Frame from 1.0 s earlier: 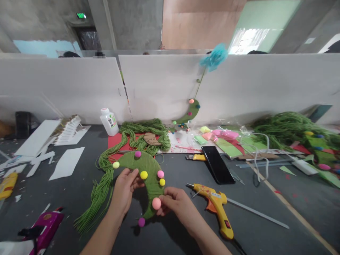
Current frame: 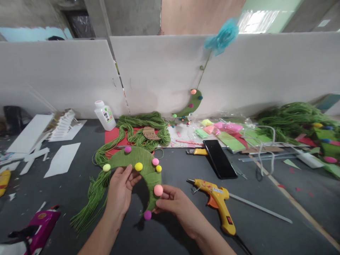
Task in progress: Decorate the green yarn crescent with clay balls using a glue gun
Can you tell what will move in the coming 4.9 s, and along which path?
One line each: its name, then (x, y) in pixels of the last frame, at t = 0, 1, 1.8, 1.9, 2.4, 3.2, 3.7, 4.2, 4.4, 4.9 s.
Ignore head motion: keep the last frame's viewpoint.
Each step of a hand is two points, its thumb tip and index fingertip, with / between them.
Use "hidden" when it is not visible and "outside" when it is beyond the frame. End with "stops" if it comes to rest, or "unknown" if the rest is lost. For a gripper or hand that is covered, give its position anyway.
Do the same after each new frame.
green yarn crescent with clay balls: (149, 171) (149, 171) (148, 171) (148, 171) (149, 171) (155, 179) (156, 179) (155, 179) (155, 180) (157, 189)
left hand: (135, 165)/(132, 167) (136, 167)/(134, 168) (135, 166)/(132, 168) (134, 166)/(132, 168) (135, 166)/(132, 169) (141, 168)/(140, 168) (143, 168)/(140, 176) (143, 169)/(140, 177) (143, 168)/(141, 173) (148, 174)/(147, 178)
right hand: (153, 205)/(153, 196) (150, 208)/(152, 212) (150, 208)/(150, 211) (148, 213)/(148, 214) (155, 211)/(147, 208) (159, 187)/(155, 189) (155, 193)/(156, 194) (153, 195)/(155, 197) (154, 201)/(152, 197) (169, 178)/(166, 178)

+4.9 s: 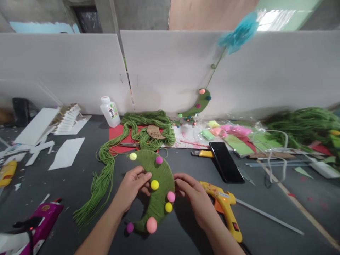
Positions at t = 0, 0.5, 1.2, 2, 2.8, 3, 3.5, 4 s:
green yarn crescent with clay balls: (161, 190) (161, 194) (159, 185) (169, 202) stops
left hand: (153, 173)/(152, 177) (156, 176)/(157, 175) (151, 170)/(150, 169) (139, 206)/(143, 209) (140, 254)/(154, 254) (125, 244)/(145, 243) (106, 198)/(108, 203) (121, 163)/(124, 161)
right hand: (174, 179)/(171, 179) (169, 184)/(170, 190) (177, 180)/(170, 183) (190, 202)/(185, 208) (170, 244)/(160, 236) (166, 236)/(156, 231) (165, 213)/(153, 214) (123, 157)/(124, 150)

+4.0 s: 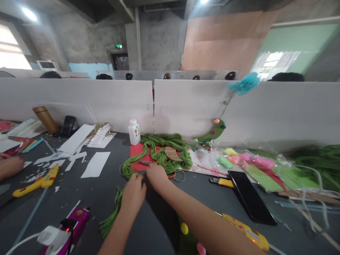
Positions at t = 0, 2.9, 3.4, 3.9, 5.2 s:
left hand: (143, 180)/(145, 179) (178, 155)/(175, 151) (175, 155)/(173, 152) (166, 153)/(163, 151) (172, 163)/(169, 158)
right hand: (144, 174)/(144, 168) (188, 156)/(187, 154) unknown

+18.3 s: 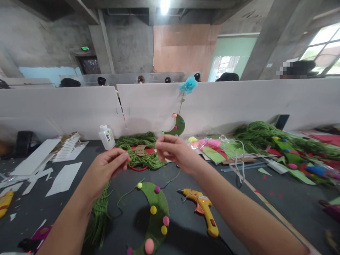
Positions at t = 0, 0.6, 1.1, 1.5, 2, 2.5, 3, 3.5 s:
single green yarn strand: (142, 154) (195, 147) (141, 140) (178, 168) (177, 172) (156, 164) (159, 164) (139, 154)
left hand: (130, 154)/(129, 164) (113, 178)/(113, 181) (135, 152)/(133, 155) (119, 161)/(115, 165) (126, 153)/(123, 158) (142, 152)/(140, 156) (141, 138)/(140, 141) (122, 131)/(121, 129)
right hand: (156, 144)/(159, 149) (189, 106)/(195, 110) (151, 131)/(152, 134) (181, 130)/(182, 133) (165, 151)/(162, 148) (149, 149)/(148, 157) (147, 144)/(145, 150) (143, 169)/(143, 175)

